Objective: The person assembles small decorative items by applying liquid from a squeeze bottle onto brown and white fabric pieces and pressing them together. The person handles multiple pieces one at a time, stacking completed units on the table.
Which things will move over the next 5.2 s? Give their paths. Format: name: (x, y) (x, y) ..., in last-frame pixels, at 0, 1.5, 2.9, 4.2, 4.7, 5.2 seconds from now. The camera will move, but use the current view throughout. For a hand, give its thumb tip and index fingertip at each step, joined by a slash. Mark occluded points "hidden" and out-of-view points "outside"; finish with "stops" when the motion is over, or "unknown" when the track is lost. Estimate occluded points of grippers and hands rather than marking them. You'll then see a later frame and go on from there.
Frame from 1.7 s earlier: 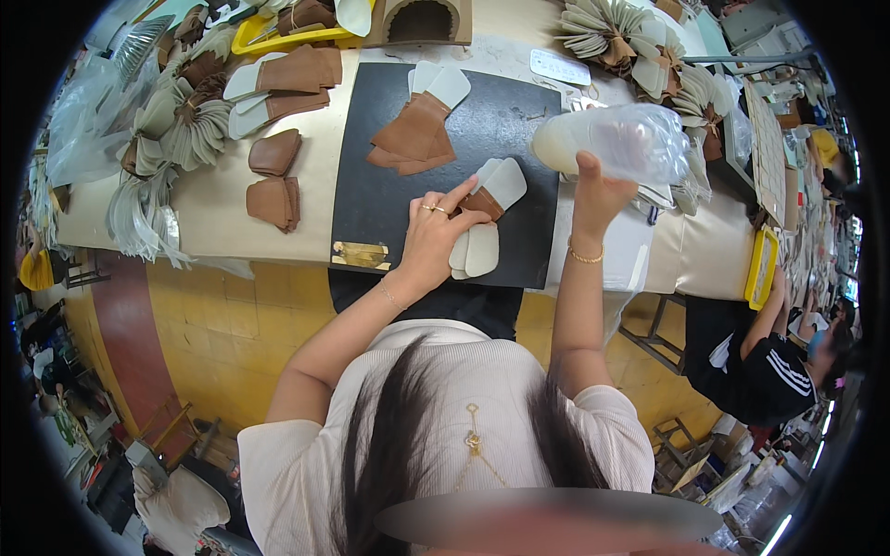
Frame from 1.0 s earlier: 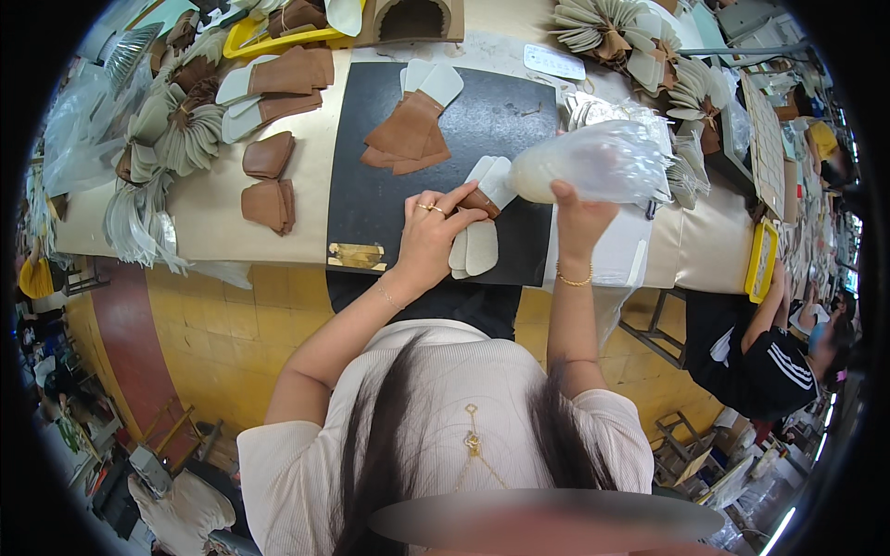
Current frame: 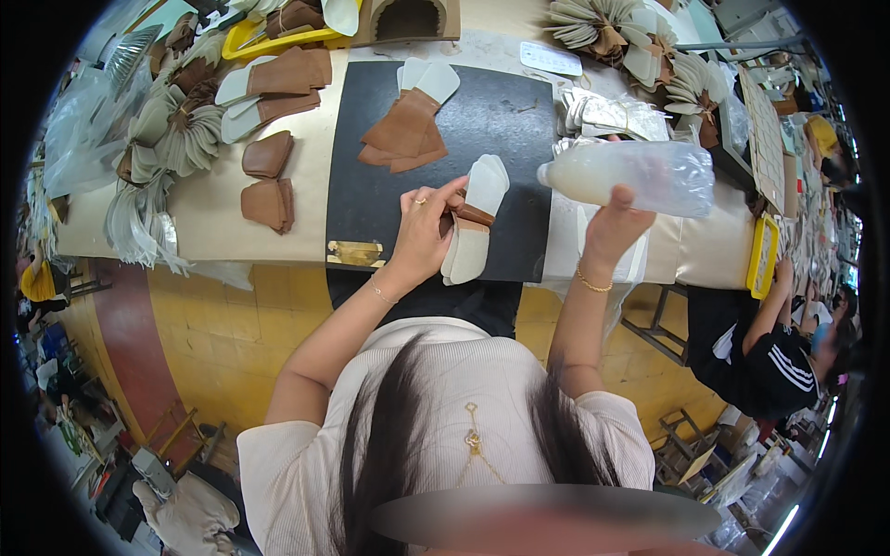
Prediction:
translucent plastic glue bottle: (629, 177) (546, 115) (524, 182) (534, 170) (536, 137) (627, 177)
stack of brown and white pieces: (473, 215) (470, 209) (469, 237) (471, 235) (473, 223) (493, 220)
left hand: (459, 222)/(471, 193) (462, 228)/(475, 211) (467, 233)/(468, 217) (466, 235)/(468, 225) (465, 234)/(470, 211) (475, 219)/(466, 197)
right hand: (621, 188)/(648, 151) (496, 142)/(534, 117) (495, 188)/(523, 154) (485, 205)/(521, 146) (487, 156)/(523, 129) (596, 177)/(635, 149)

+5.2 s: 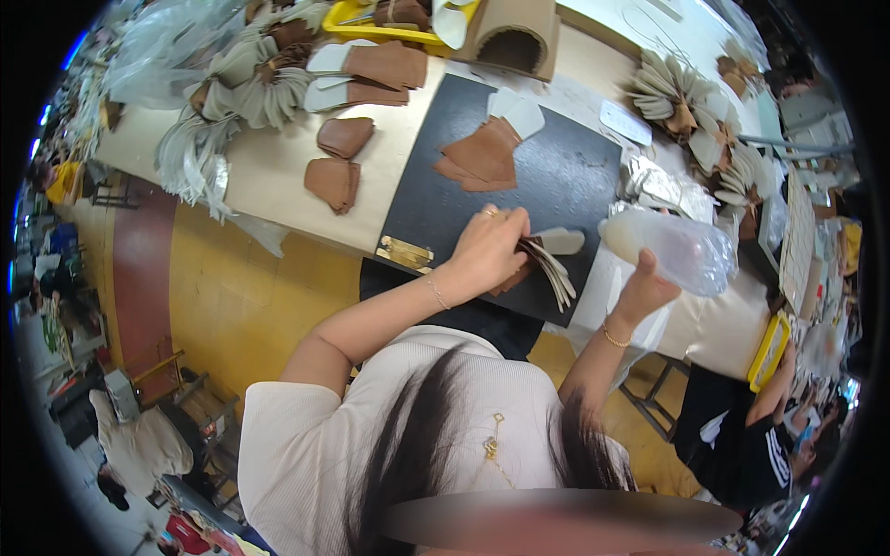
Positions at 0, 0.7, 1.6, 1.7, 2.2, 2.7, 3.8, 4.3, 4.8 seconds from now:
translucent plastic glue bottle: (669, 250) (670, 246) (633, 251) (609, 245) (579, 236) (626, 180) (613, 195) (610, 170) (604, 170)
stack of brown and white pieces: (540, 259) (370, 77) (368, 95) stops
stack of brown and white pieces: (488, 145) (488, 145) (520, 215) (516, 216) (512, 219) (514, 216) (513, 230) (514, 228) (527, 223)
left hand: (522, 254)/(521, 231) (358, 89)/(362, 90) (513, 223)/(522, 194) (516, 217)/(525, 193) (518, 213)/(521, 194) (518, 215)/(521, 195) (499, 241)/(508, 236) (500, 241)/(511, 236) (517, 240)/(521, 235)
right hand: (644, 244)/(682, 227) (657, 252)/(689, 223) (598, 260)/(648, 222) (561, 252)/(615, 209) (535, 244)/(586, 194) (581, 183)/(622, 175) (556, 198)/(624, 168) (572, 180)/(598, 172) (584, 177)/(611, 156)

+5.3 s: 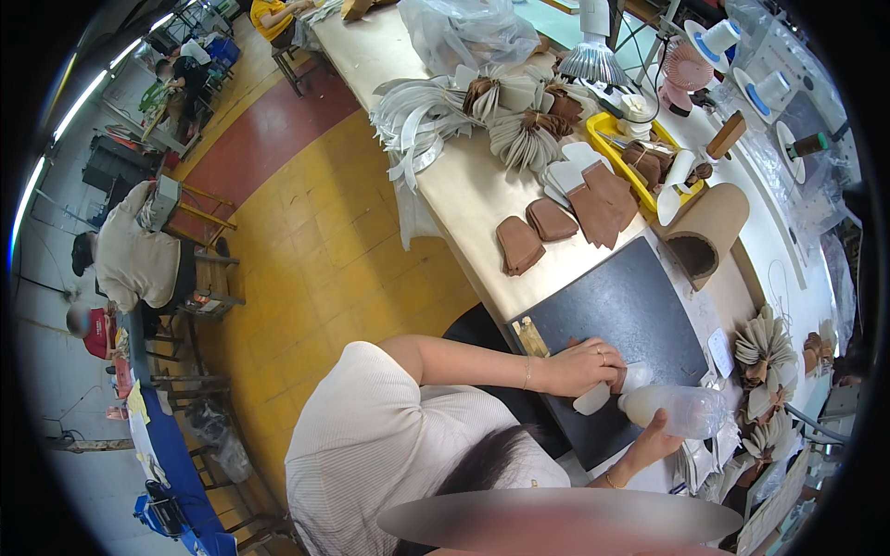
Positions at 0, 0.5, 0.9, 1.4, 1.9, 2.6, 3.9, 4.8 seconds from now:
translucent plastic glue bottle: (674, 410) (697, 436) (696, 441) (697, 447) (702, 449) (711, 438) (694, 376) (704, 415)
stack of brown and white pieces: (613, 379) (612, 382) (610, 382) (611, 383) (613, 382) (612, 380) (605, 376) (594, 390)
left hand: (597, 384)/(604, 383) (598, 389)/(604, 389) (598, 386)/(615, 384) (604, 380)/(635, 354) (604, 379)/(626, 372) (605, 390)/(616, 390) (588, 386)/(603, 391) (589, 378)/(603, 382)
right hand: (661, 409)/(688, 400) (693, 443)/(712, 429) (695, 449)/(712, 433) (693, 453)/(713, 438) (699, 452)/(719, 440) (707, 440)/(727, 428) (654, 366)/(681, 366) (683, 406)/(718, 403)

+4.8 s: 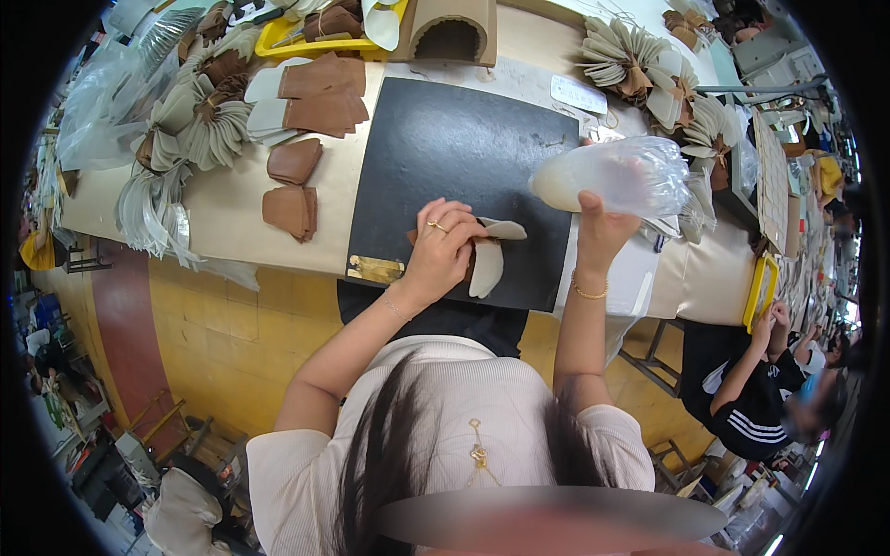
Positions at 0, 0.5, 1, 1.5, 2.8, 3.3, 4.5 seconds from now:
translucent plastic glue bottle: (612, 178) (572, 206) (530, 204) (595, 158) (603, 201) (590, 199) (594, 252)
stack of brown and white pieces: (481, 246) (481, 240) (481, 251) (484, 237) (422, 195) (302, 94) hidden
fanned bundle of beige and brown pieces: (216, 128) (216, 128) (216, 128) (216, 128) (216, 128) (216, 128) (300, 120)
left hand: (467, 239)/(481, 232) (465, 242)/(473, 241) (463, 242)/(473, 241) (471, 239)/(484, 235) (418, 179)/(387, 137) (248, 102)/(179, 129) (267, 197)/(301, 164)
right hand: (576, 191)/(617, 152) (528, 232)/(569, 176) (495, 215)/(523, 186) (549, 160)/(587, 144) (612, 211)/(610, 175) (598, 211)/(598, 171) (588, 287)/(614, 249)

